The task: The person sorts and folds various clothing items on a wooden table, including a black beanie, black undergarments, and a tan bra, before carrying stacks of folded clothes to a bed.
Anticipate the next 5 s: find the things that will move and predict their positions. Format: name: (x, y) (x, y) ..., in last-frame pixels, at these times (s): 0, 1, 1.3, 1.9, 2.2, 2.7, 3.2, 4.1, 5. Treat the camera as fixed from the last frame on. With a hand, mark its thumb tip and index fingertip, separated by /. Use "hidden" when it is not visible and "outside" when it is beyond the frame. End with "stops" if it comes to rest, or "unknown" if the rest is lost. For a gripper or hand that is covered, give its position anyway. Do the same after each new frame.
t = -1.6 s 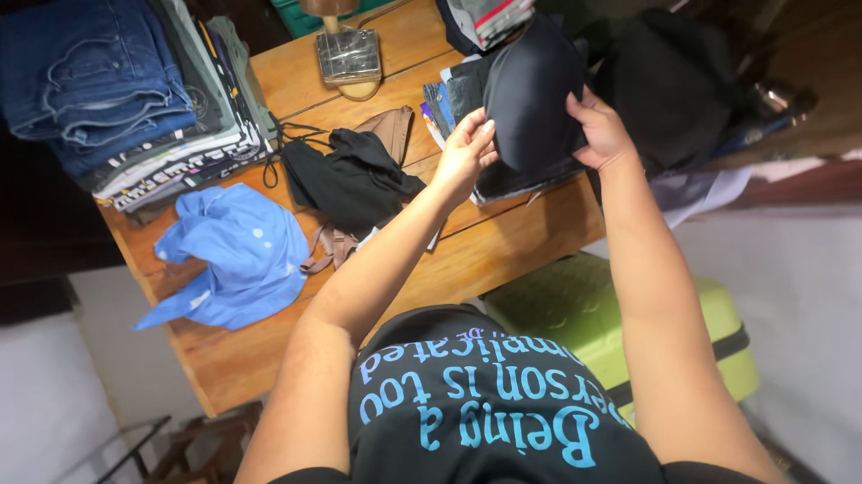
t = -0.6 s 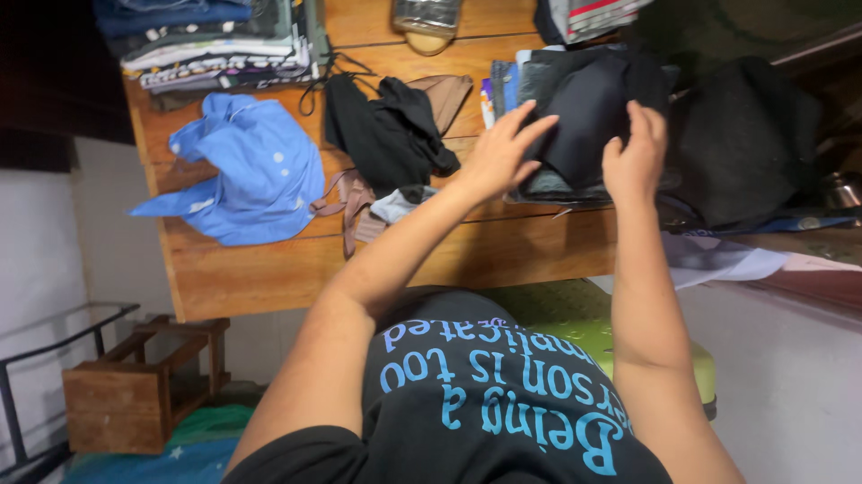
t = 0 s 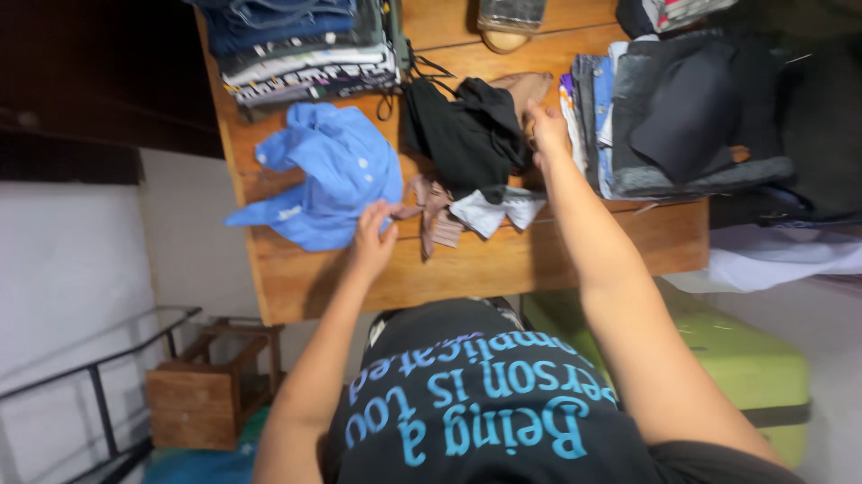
tan bra: (523, 97) (440, 170) (412, 215) (380, 228) (371, 223) (362, 239) (352, 255) (459, 284) (573, 331)
left hand: (394, 228)/(391, 209) (405, 200)/(393, 128) (373, 247)/(359, 197) (362, 219)/(379, 206) (357, 208)/(353, 197) (347, 192)/(344, 185) (347, 231)/(374, 215) (438, 273)/(462, 249) (559, 291)/(567, 262)
right hand: (530, 102)/(533, 109) (434, 211)/(430, 163) (435, 241)/(444, 176) (409, 231)/(411, 217) (419, 226)/(424, 206) (425, 231)/(428, 212) (424, 251)/(412, 213) (500, 318)/(501, 271) (599, 365)/(600, 321)

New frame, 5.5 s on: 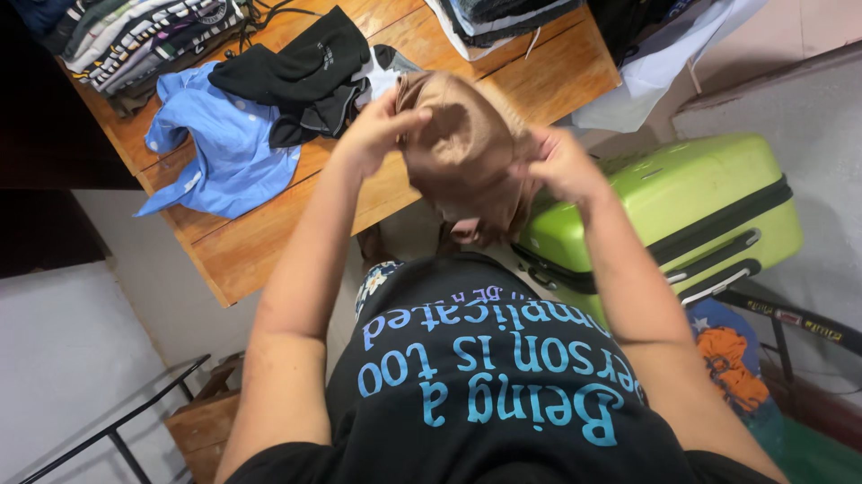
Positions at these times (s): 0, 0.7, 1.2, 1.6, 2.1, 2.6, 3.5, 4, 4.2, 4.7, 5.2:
tan bra: (463, 151) (373, 161) (392, 160) (369, 165) (375, 168) (378, 162) (393, 166) (390, 159) (365, 172) (372, 176) (360, 184)
left hand: (429, 115)/(428, 86) (301, 174)/(317, 167) (341, 173)/(352, 157) (428, 173)/(434, 160) (442, 172)/(454, 155) (415, 144)/(408, 126) (391, 209)/(389, 164) (383, 193)/(366, 157) (350, 200)/(318, 178) (341, 210)/(331, 188) (337, 204)/(317, 177)
right hand: (512, 170)/(502, 141) (411, 220)/(401, 200) (474, 155)/(491, 137) (491, 160)/(492, 172) (490, 204)/(489, 190) (503, 146)/(503, 138) (494, 140)/(502, 138) (453, 143)/(462, 127) (379, 185)/(385, 165) (350, 202)/(348, 197) (399, 194)/(394, 175)

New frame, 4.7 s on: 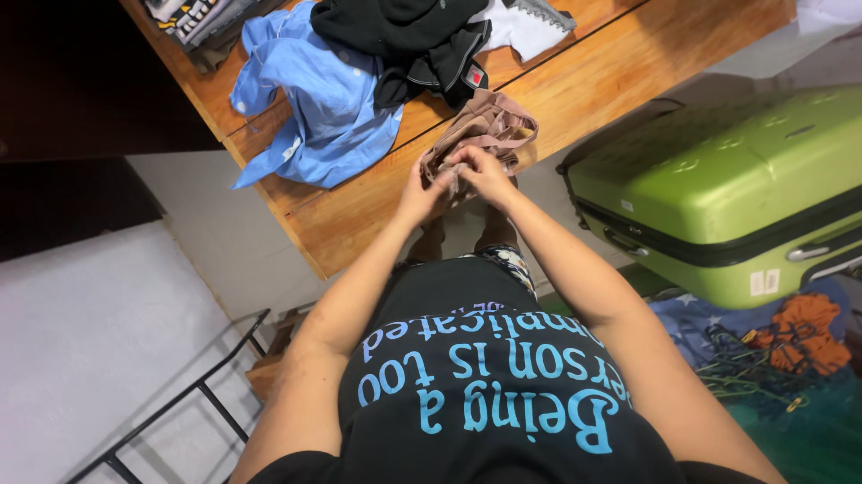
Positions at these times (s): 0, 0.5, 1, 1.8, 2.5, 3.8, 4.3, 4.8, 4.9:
tan bra: (482, 137) (474, 148) (485, 158) (510, 117) (499, 135) outside outside outside outside
left hand: (447, 176)/(430, 151) (443, 169)/(421, 139) (449, 187)/(438, 155) (481, 144)/(477, 140) (456, 142)/(476, 120) outside outside outside outside
right hand: (458, 168)/(455, 161) (521, 160)/(521, 139) (542, 128)/(542, 119) (527, 163)/(508, 145) (532, 122)/(512, 121) outside outside outside outside

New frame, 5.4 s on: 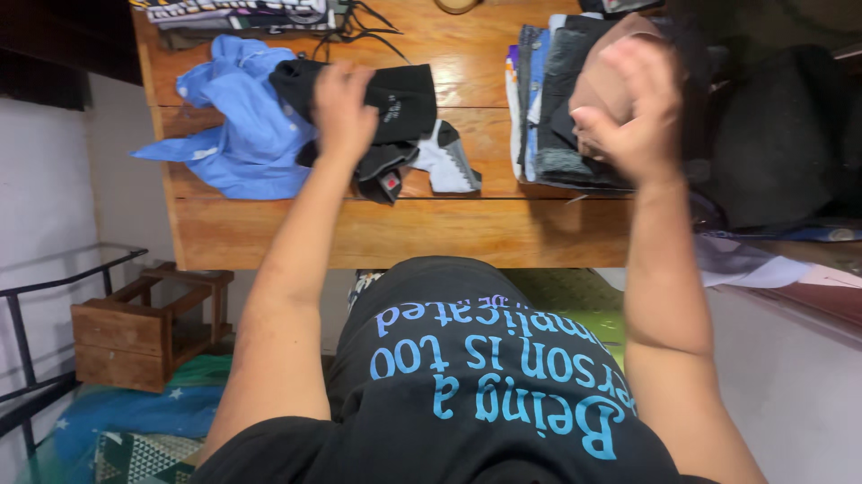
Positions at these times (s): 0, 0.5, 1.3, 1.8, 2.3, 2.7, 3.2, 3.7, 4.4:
black beanie: (370, 102) (384, 139) (346, 200) (357, 221) (478, 296) (538, 344) (542, 352) (471, 319) (400, 253)
left hand: (367, 113)/(366, 73) (355, 202)/(364, 193) (330, 215)/(342, 166) (356, 285)/(375, 237) (390, 299)/(396, 284) (438, 304)/(440, 289) (482, 333)/(477, 323) (419, 294)/(427, 283) (319, 288)/(326, 283)
right hand: (575, 116)/(606, 63) (410, 159)/(409, 150) (351, 205)/(382, 184) (386, 212)/(400, 213) (542, 331)/(547, 310) (613, 414)/(614, 425) (625, 421)/(619, 413) (565, 354)/(589, 357) (445, 316)/(441, 303)

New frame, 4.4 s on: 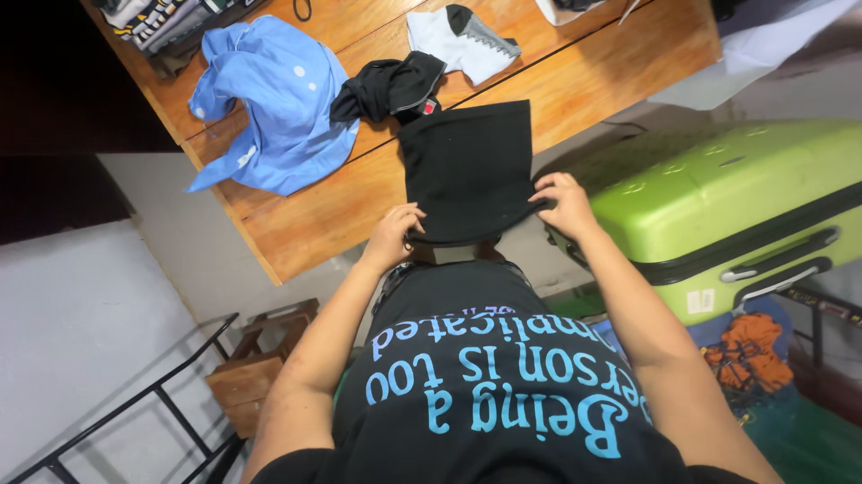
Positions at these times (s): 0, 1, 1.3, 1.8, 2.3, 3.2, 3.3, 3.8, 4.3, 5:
black beanie: (469, 172) (467, 163) (471, 140) outside outside outside outside outside outside outside
left hand: (410, 238)/(415, 228) (434, 168)/(434, 165) (416, 138)/(440, 143) outside outside outside outside outside outside (416, 106)/(408, 71)
right hand: (544, 210)/(535, 197) (519, 160)/(521, 154) (547, 132)/(552, 125) outside outside outside outside outside outside outside

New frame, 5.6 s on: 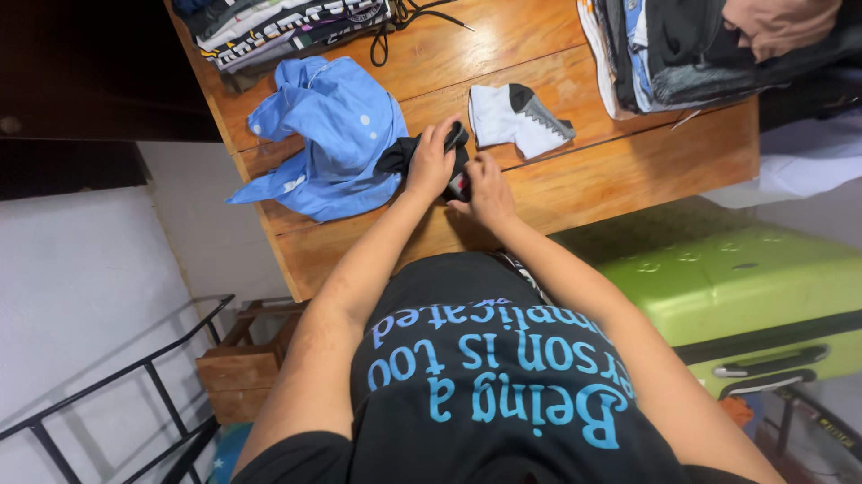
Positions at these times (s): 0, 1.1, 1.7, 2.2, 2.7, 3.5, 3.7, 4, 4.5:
black briefs: (434, 159) (492, 162) (479, 141) (460, 165) (487, 188) (488, 195) (491, 192) (493, 195) (484, 216)
left hand: (449, 150)/(455, 115) (386, 184)/(399, 169) (366, 156)/(355, 145) (339, 153)/(331, 155) (410, 152)/(405, 142) (485, 168)/(486, 160) (476, 158)/(465, 134) (484, 173)/(471, 154) (491, 198)/(484, 177)
right hand: (454, 206)/(467, 167) (609, 126)/(598, 111) (650, 94)/(635, 80) (625, 151)/(640, 148) (583, 158)/(587, 153) (496, 171)/(495, 163) (508, 170)/(513, 167) (504, 169)/(512, 158) (507, 202)/(529, 158)

